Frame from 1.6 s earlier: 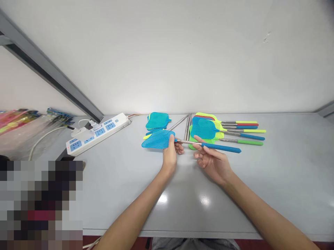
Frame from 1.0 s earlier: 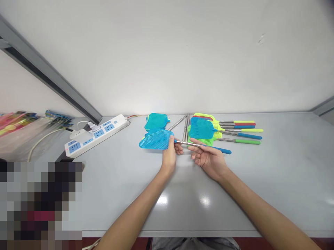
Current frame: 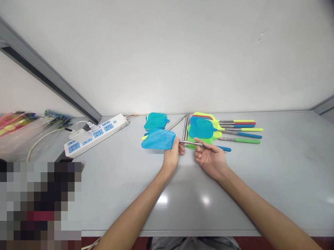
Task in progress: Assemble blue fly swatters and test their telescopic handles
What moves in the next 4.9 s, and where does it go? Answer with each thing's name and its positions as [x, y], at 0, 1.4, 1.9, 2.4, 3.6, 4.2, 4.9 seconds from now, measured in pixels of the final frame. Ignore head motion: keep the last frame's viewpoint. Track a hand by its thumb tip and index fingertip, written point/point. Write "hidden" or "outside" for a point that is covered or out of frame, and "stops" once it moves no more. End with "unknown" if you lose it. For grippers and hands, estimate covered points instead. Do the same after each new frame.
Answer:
left hand: [178, 135]/[184, 145] [180, 137]/[186, 146] [181, 138]/[185, 146] [181, 138]/[186, 146] stops

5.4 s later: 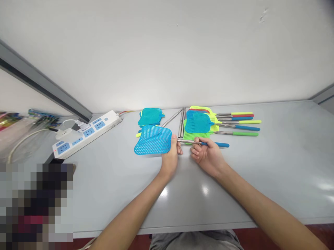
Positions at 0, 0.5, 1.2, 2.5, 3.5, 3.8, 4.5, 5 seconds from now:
blue fly swatter with telescopic handle: [163, 140] [171, 145] [173, 146] [170, 143] [165, 139] stops
left hand: [176, 135]/[179, 147] [186, 140]/[188, 156] [187, 142]/[188, 155] [182, 137]/[180, 150] [178, 133]/[174, 146] [179, 134]/[175, 147] unknown
right hand: [200, 138]/[200, 142] [196, 139]/[191, 145] [188, 144]/[196, 151] [192, 142]/[202, 149] [196, 140]/[205, 147] [196, 140]/[206, 147] [197, 140]/[203, 144] [195, 141]/[199, 145]

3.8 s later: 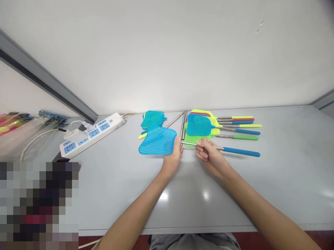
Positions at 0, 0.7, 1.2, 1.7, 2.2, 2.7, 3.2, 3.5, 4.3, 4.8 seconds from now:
blue fly swatter with telescopic handle: [167, 142] [170, 144] [168, 143] [166, 146] [162, 147] stops
right hand: [197, 142]/[206, 149] [198, 142]/[204, 147] [196, 143]/[200, 147] [194, 144]/[199, 151] [190, 147]/[196, 155] [189, 148]/[196, 156] [191, 147]/[196, 156] [192, 147]/[197, 155] [193, 146]/[197, 152] [193, 146]/[200, 153]

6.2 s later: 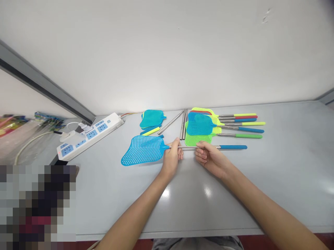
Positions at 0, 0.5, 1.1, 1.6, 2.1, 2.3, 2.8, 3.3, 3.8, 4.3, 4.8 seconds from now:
blue fly swatter with telescopic handle: [156, 149] [157, 149] [160, 153] [160, 153] [160, 154] [160, 154] [162, 157] [163, 152] [164, 155] [163, 154] [164, 156]
left hand: [180, 139]/[178, 152] [181, 139]/[179, 153] [185, 142]/[185, 157] [185, 142]/[186, 157] [185, 142]/[186, 158] [186, 142]/[186, 158] [189, 143]/[188, 160] [187, 142]/[185, 157] [186, 141]/[184, 156] [183, 141]/[180, 156] [185, 141]/[182, 158]
right hand: [198, 144]/[204, 148] [198, 144]/[204, 148] [200, 144]/[206, 147] [199, 144]/[207, 148] [199, 143]/[206, 148] [200, 143]/[207, 148] [198, 145]/[204, 149] [202, 140]/[205, 147] [206, 138]/[211, 142] [210, 137]/[215, 140] [209, 136]/[215, 141]

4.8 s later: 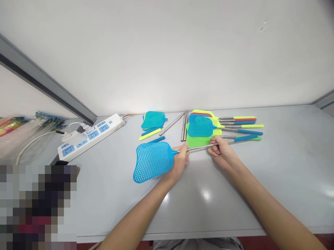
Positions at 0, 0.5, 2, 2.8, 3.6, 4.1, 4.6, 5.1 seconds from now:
blue fly swatter with telescopic handle: [165, 157] [166, 158] [165, 161] [164, 166] [160, 152] [160, 152] [156, 150] [141, 170]
left hand: [186, 142]/[184, 159] [188, 143]/[185, 159] [190, 145]/[190, 162] [191, 147]/[193, 163] [184, 139]/[182, 152] [183, 138]/[181, 152] [180, 138]/[177, 154] [198, 148]/[195, 164]
right hand: [210, 138]/[216, 142] [210, 138]/[215, 142] [209, 139]/[215, 144] [208, 137]/[212, 145] [210, 136]/[216, 141] [213, 136]/[219, 139] [210, 137]/[215, 142] [199, 145]/[204, 151]

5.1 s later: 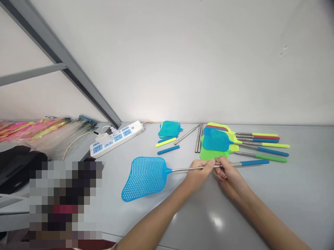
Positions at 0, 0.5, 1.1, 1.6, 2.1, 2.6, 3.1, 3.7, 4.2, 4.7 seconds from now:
blue fly swatter with telescopic handle: [158, 174] [154, 168] [155, 165] [159, 166] [150, 153] [151, 158] [131, 177] [133, 171] stops
left hand: [214, 160]/[210, 176] [214, 160]/[208, 178] [212, 160]/[207, 175] [213, 158]/[205, 170] [202, 149]/[192, 160] [203, 150]/[196, 164] [216, 161]/[210, 178] [216, 162]/[210, 177] [214, 162]/[208, 175] [214, 161]/[208, 174]
right hand: [215, 157]/[221, 165] [212, 159]/[218, 168] [213, 158]/[218, 166] [216, 155]/[220, 162] [227, 150]/[232, 156] [226, 153]/[232, 156] [214, 158]/[220, 166] stops

